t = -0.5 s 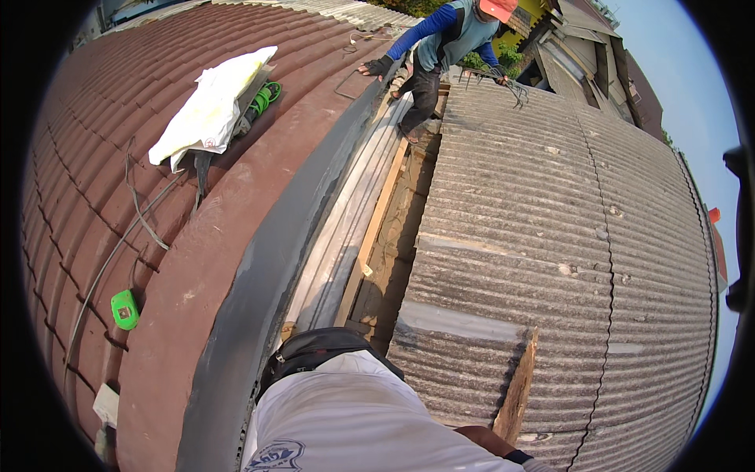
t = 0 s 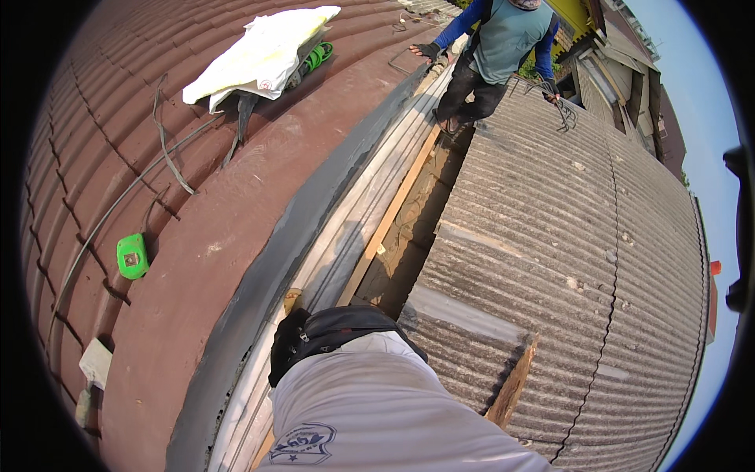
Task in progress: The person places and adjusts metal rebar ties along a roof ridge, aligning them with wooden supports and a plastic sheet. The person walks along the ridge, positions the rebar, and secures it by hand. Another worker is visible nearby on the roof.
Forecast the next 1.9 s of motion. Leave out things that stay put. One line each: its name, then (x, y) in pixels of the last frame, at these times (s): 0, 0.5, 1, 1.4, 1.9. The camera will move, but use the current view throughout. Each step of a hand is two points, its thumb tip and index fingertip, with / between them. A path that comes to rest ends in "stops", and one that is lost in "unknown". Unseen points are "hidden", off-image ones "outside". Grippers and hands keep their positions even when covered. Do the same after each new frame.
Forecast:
black cloth face mask with straps: hidden hidden (458, 368) (479, 371) (503, 356)
left hand: (315, 394)/(311, 390) (324, 405)/(319, 401) (320, 351)/(324, 297) (481, 360)/(517, 306) (539, 434)/(560, 402)
right hand: (456, 443)/(448, 437) (475, 443)/(464, 437) (489, 417)/(482, 409) (518, 405)/(508, 391) (556, 433)/(548, 432)

